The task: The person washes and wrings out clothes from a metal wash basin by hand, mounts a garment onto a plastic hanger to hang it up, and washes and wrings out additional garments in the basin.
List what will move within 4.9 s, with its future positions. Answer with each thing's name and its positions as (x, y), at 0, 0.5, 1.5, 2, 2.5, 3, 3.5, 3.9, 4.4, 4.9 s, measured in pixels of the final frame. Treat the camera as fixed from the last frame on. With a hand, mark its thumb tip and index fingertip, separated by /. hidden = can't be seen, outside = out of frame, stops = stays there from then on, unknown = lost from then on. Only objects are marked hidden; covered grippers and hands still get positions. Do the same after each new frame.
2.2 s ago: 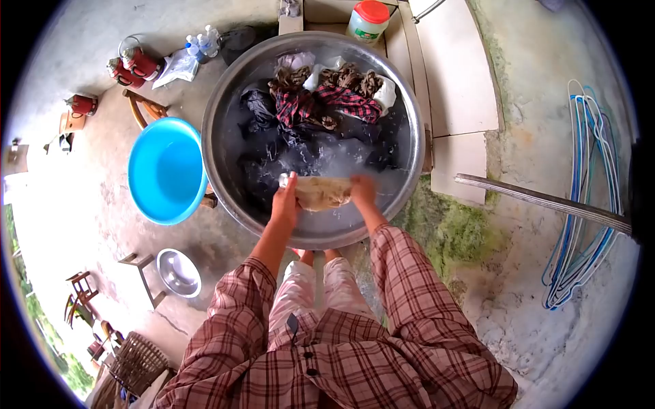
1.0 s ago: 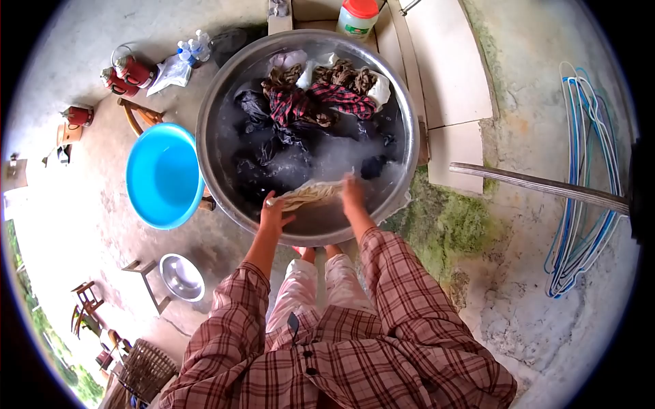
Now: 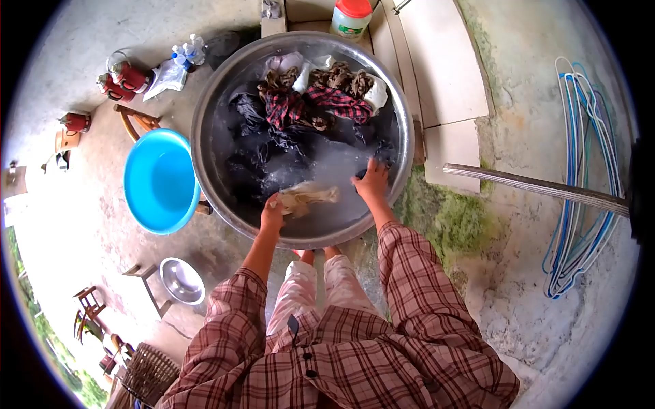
cream underwear: (305, 196) (303, 204) (283, 201) (310, 198) (275, 194) (310, 200) (275, 199) (300, 201) (272, 196) (295, 196)
small dark blue-grey garment: (372, 170) (290, 130) (273, 119) stops
left hand: (282, 200)/(279, 193) (283, 207)/(280, 200) (271, 191)/(296, 190) (291, 180)/(297, 185) (264, 178)/(288, 177) (287, 182)/(293, 185) (256, 188)/(278, 189) (285, 180)/(296, 185) (260, 182)/(287, 187) (279, 176)/(291, 181)
right hand: (360, 175)/(371, 158) (299, 110)/(304, 106) (283, 208)/(284, 195) (321, 177)/(328, 178) (268, 203)/(280, 199) (326, 191)/(328, 191) (256, 216)/(260, 212) (306, 173)/(312, 178) (269, 199)/(272, 196) (301, 174)/(308, 176)

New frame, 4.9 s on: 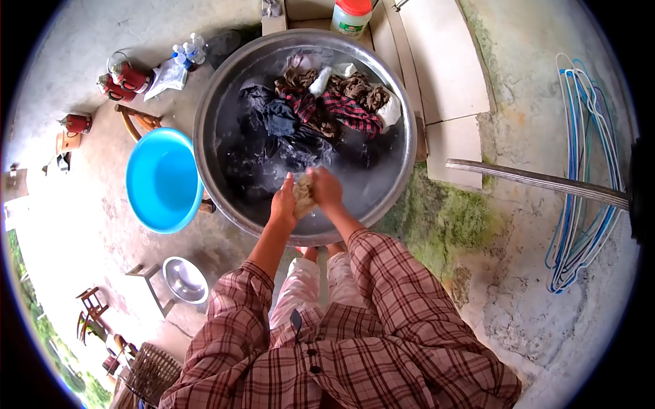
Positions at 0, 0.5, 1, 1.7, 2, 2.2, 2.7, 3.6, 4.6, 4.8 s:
cream underwear: (303, 194) (309, 205) (318, 193) (307, 194) (303, 181) (308, 175) (301, 166) (307, 163) (301, 184) (299, 189)
left hand: (287, 175)/(298, 180) (283, 200)/(283, 179) (287, 208)/(277, 196) (257, 178)/(252, 177) (254, 159)/(256, 158) (264, 163)/(262, 156) (224, 160)/(223, 154) (232, 148)/(222, 152) (270, 198)/(265, 191) (258, 199)/(252, 186)
right hand: (309, 172)/(315, 175) (328, 197)/(336, 192) (350, 181)/(356, 171) (351, 189)/(356, 180) (344, 176)/(350, 171) (350, 172)/(362, 171) (380, 155)/(377, 141) (392, 147)/(383, 138) (310, 194)/(314, 188) (319, 193)/(324, 189)

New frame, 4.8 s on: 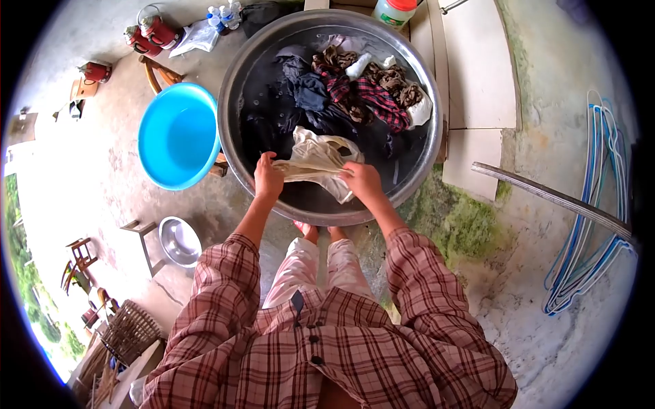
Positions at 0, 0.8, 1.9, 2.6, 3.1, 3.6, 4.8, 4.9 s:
cream underwear: (320, 166) (329, 166) (339, 176) (329, 160) (327, 175) (338, 139) (347, 140) (350, 139)
left hand: (276, 168)/(272, 154) (273, 150)/(281, 142) (278, 156)/(295, 148) (282, 158)/(280, 153) (295, 175)/(295, 174) (257, 111)/(268, 103) (298, 144)/(304, 139) (305, 140)/(308, 134)
right hand: (340, 172)/(346, 170) (399, 187)/(399, 180) (419, 181)/(411, 173) (393, 171)/(385, 159) (359, 177)/(358, 175) (432, 136)/(428, 126) (411, 139)/(404, 138) (407, 135)/(401, 131)

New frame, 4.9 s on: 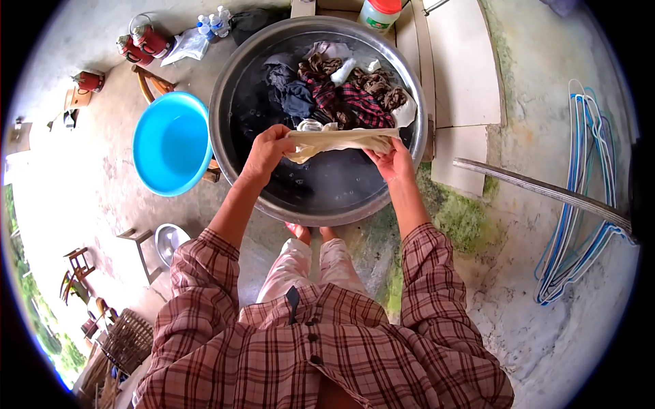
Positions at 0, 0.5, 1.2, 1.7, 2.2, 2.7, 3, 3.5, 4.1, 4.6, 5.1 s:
cream underwear: (334, 141) (323, 130) (317, 160) (325, 161) (325, 154) (324, 167) (326, 166) (327, 169) (315, 165) (313, 172) (325, 168)
left hand: (291, 144)/(294, 138) (233, 122)/(227, 123) (292, 185)/(292, 179) (255, 154)/(249, 158) (255, 173)/(259, 166) (290, 195)/(281, 195) (302, 195)/(300, 183) (300, 183)/(305, 174) (290, 148)/(309, 145) (284, 148)/(294, 151) (300, 169)/(287, 168)
right hand: (390, 136)/(384, 132) (424, 143)/(420, 127) (342, 170)/(344, 160) (387, 159)/(390, 155) (386, 159)/(392, 147) (363, 192)/(370, 185) (352, 189)/(355, 186) (360, 181)/(363, 179) (337, 160)/(334, 160) (327, 154)/(309, 161) (356, 187)/(353, 177)

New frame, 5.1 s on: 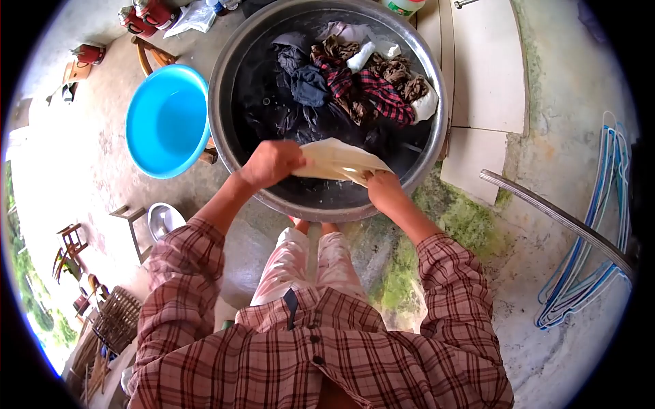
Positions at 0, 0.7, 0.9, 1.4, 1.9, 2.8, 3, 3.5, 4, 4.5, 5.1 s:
cream underwear: (336, 162) (324, 159) (323, 158) (334, 147) (332, 149) (319, 142) (326, 135) (327, 140) (276, 118) (245, 151) (313, 167)
red and black plaid garment: (375, 92) (375, 92) (375, 92) (375, 92) (376, 79) (285, 59) (308, 38) stops
white garment: (425, 104) (425, 104) (425, 104) (425, 104) (425, 104) (357, 49) (372, 49) stops
large black garment: (287, 123) (287, 123) (287, 123) (287, 123) (287, 123) (289, 99) (296, 81) (301, 108) (325, 103) (312, 92) (289, 93)
left hand: (308, 162)/(294, 159) (302, 167)/(303, 163) (297, 167)/(297, 162) (295, 177)/(297, 174) (315, 208)/(315, 204) (304, 197)/(301, 195) (295, 193)/(291, 191) (281, 170)/(277, 170) (239, 155)/(240, 150) (157, 159)/(175, 155) (282, 207)/(269, 191)
right hand: (367, 184)/(364, 172) (343, 161)/(344, 147) (349, 162)/(346, 152) (398, 149)/(405, 147) (385, 95)/(387, 92) (282, 81)/(290, 67) (340, 72)/(344, 62) (349, 128)/(357, 128) (277, 105)/(275, 104) (338, 117)/(341, 111) (303, 107)/(302, 112)

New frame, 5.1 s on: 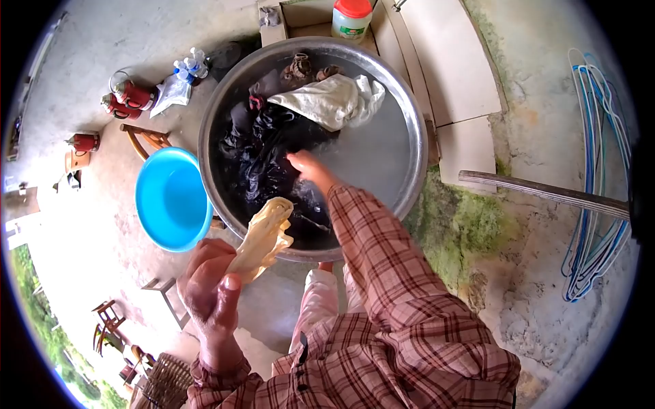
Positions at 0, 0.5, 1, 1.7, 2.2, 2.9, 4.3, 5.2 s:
cream underwear: (263, 238) (330, 200) (364, 172) (346, 183) (347, 179) (334, 177) (352, 153) (339, 163)
left hand: (241, 276)/(239, 262) (327, 244)/(315, 222) (334, 215)/(335, 211) (310, 197)/(307, 195) (291, 189)/(290, 183) (287, 165)/(289, 163) (272, 138)/(281, 132) (303, 184)/(302, 179)
right hand: (286, 160)/(288, 164) (330, 169)/(330, 173) (379, 169)/(378, 163) (382, 155)/(382, 151) (399, 162)/(396, 151) (384, 175)/(392, 170) (421, 145)/(418, 143) (397, 167)/(393, 161)

